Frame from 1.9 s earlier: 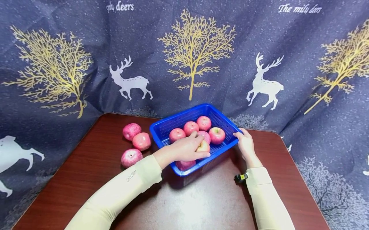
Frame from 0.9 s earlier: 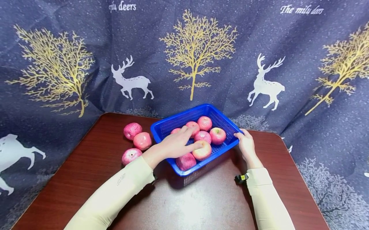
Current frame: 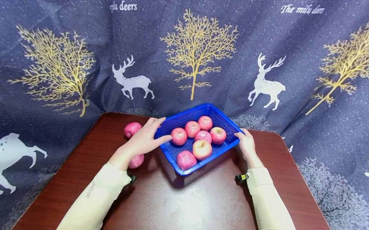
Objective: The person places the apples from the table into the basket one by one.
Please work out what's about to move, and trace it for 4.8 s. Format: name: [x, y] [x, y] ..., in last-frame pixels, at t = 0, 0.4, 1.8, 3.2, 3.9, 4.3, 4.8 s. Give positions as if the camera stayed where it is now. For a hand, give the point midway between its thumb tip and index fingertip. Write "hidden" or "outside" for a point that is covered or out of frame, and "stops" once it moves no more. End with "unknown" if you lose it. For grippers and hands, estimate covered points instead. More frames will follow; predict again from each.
pink apple with a pale end: [135, 160] [135, 160] [135, 160] [135, 159] [139, 153] [144, 144] [153, 133]
left hand: [166, 127] [155, 129] [137, 144] [139, 156] [141, 150] [146, 139] [154, 128]

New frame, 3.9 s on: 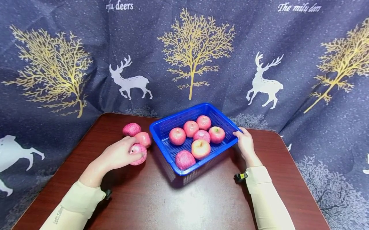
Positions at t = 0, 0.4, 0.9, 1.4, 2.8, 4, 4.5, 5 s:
pink apple with a pale end: [137, 154] [142, 145] [151, 133] [160, 129] [177, 142] [177, 144] stops
left hand: [140, 151] [144, 140] [152, 128] [163, 126] [181, 142] [181, 143] [181, 140] [167, 128]

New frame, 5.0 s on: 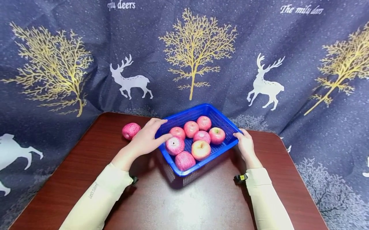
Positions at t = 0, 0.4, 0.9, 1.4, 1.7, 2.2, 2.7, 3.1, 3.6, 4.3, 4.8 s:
dark pink striped apple: [131, 131] [131, 131] [131, 131] [131, 131] [133, 130] [133, 129] [132, 128] [131, 126] [130, 120] [140, 108] [154, 107]
left hand: [168, 129] [151, 120] [136, 117] [134, 122] [134, 125] [134, 125] [132, 124] [130, 121] [129, 114] [140, 103] [155, 102]

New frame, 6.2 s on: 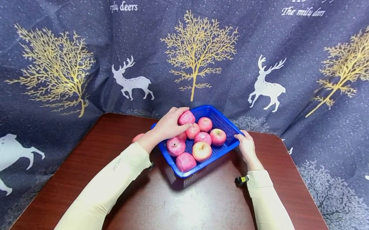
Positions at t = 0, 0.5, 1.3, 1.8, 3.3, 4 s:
dark pink striped apple: [186, 119] [191, 128] [192, 133] [192, 134] stops
left hand: [190, 117] [195, 127] [196, 134] [195, 132] [158, 117] [147, 126]

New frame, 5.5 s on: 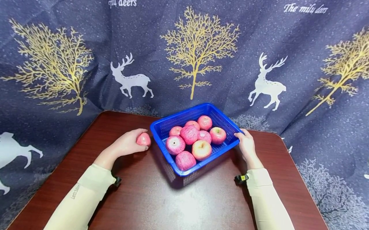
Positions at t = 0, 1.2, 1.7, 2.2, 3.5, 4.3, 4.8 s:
glossy light red apple: [143, 141] [142, 126] [152, 118] [170, 112] [205, 116] [208, 121] [206, 122]
left hand: [146, 138] [145, 124] [156, 115] [173, 109] [209, 115] [212, 121] [210, 121]

